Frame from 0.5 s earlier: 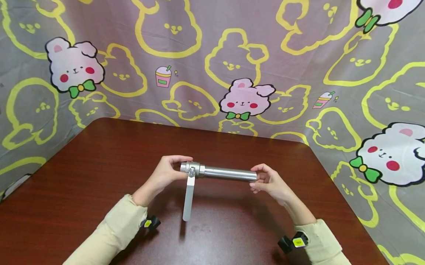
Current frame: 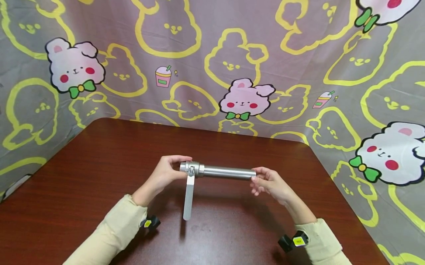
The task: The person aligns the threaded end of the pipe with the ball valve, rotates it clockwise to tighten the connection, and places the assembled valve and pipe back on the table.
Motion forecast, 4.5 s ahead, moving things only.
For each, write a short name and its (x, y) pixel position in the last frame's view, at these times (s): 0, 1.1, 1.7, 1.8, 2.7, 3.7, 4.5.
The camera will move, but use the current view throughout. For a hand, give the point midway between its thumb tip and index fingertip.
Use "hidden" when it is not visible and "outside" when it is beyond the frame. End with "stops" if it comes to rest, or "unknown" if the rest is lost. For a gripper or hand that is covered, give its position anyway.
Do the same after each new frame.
steel ball valve with attached pipe: (213, 172) (213, 173) (213, 175) (212, 175) (211, 183) (211, 187) (211, 187)
left hand: (190, 168) (190, 170) (190, 172) (190, 173) (189, 182) (189, 185) (190, 186)
right hand: (250, 178) (251, 178) (251, 179) (250, 180) (246, 186) (244, 188) (243, 189)

